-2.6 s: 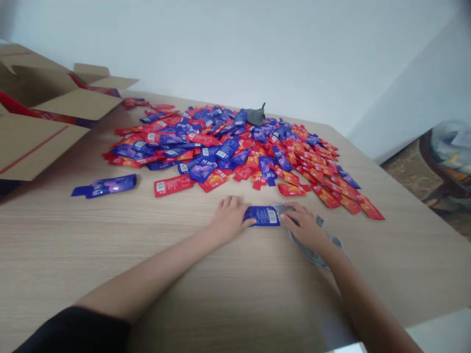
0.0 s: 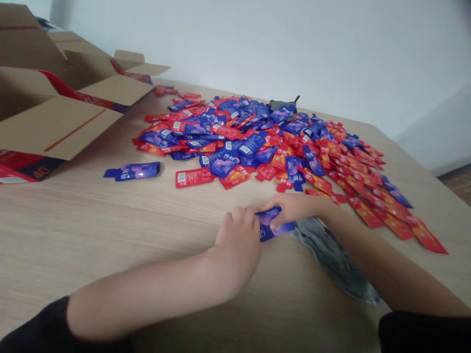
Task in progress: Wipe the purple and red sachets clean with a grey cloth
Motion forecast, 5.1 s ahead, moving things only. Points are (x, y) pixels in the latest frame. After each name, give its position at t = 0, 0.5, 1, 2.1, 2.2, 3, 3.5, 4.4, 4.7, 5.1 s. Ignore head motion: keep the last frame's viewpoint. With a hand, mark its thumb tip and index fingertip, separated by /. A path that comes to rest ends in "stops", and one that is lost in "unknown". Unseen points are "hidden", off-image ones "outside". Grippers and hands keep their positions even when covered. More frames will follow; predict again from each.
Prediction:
grey cloth: (333, 257) (326, 248) (289, 236) (293, 233) (294, 231) (297, 230) (325, 242) (323, 244) (306, 243) (303, 239)
left hand: (258, 240)/(259, 227) (249, 258)/(262, 245) (255, 256)/(262, 239) (270, 249)/(261, 218) (269, 248)/(261, 218) stops
right hand: (272, 228)/(252, 218) (311, 251)/(299, 229) (267, 231)/(260, 211) (266, 222)/(260, 211) (267, 224)/(262, 211) (267, 217)/(262, 207) (302, 227)/(298, 212) (296, 232)/(293, 213) (297, 220)/(294, 199) (276, 228)/(272, 208)

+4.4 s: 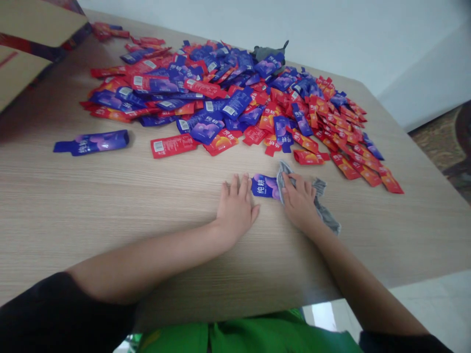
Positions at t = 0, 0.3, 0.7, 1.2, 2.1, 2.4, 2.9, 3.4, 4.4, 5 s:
grey cloth: (308, 196) (292, 195) (289, 193) (289, 191) (293, 191) (277, 186) (297, 189) (285, 184) (298, 190) (273, 181)
right hand: (282, 190)/(280, 174) (284, 178)/(281, 159) (264, 189)/(260, 171) (289, 174)/(282, 160) (290, 171)/(282, 157) (253, 176)/(244, 164) (292, 172)/(280, 162) (270, 177)/(258, 168) (285, 178)/(275, 168) (252, 174)/(247, 161)

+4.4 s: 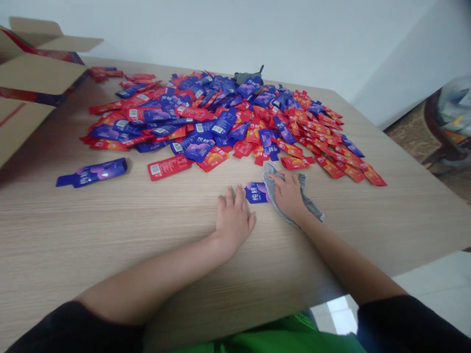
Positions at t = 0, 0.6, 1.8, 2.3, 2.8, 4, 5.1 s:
grey cloth: (290, 194) (266, 188) (293, 194) (300, 191) (300, 191) (284, 187) (293, 189)
purple sachet: (260, 192) hidden (267, 191) (271, 188) (274, 194) (266, 196) (270, 192)
left hand: (253, 213)/(244, 192) (254, 213)/(244, 192) (256, 200)/(247, 189) (254, 195)/(252, 190) (261, 216)/(262, 205) (253, 213)/(256, 201) (249, 213)/(253, 201)
right hand: (276, 184)/(267, 176) (245, 184)/(239, 173) (293, 176)/(284, 165) (304, 170)/(294, 162) (303, 169)/(293, 160) (266, 187)/(261, 174) (291, 182)/(281, 172)

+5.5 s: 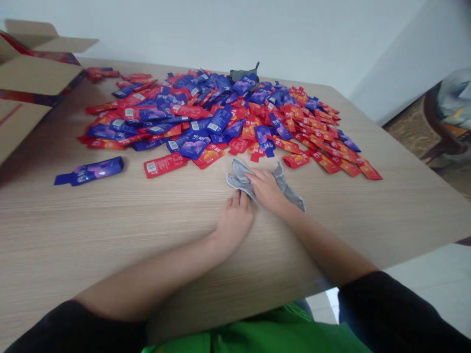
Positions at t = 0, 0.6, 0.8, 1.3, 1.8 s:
grey cloth: (265, 183) (257, 184) (281, 180) (297, 190) (279, 201)
purple sachet: (265, 188) (263, 188) (262, 188) (250, 196) (247, 187)
left hand: (246, 208)/(248, 196) (246, 208)/(247, 200) (246, 206)/(248, 197) (256, 208)/(257, 207) (252, 202)/(249, 184)
right hand: (256, 181)/(245, 174) (258, 181)/(245, 175) (270, 179)/(261, 173) (301, 171)/(291, 163) (266, 192)/(262, 190)

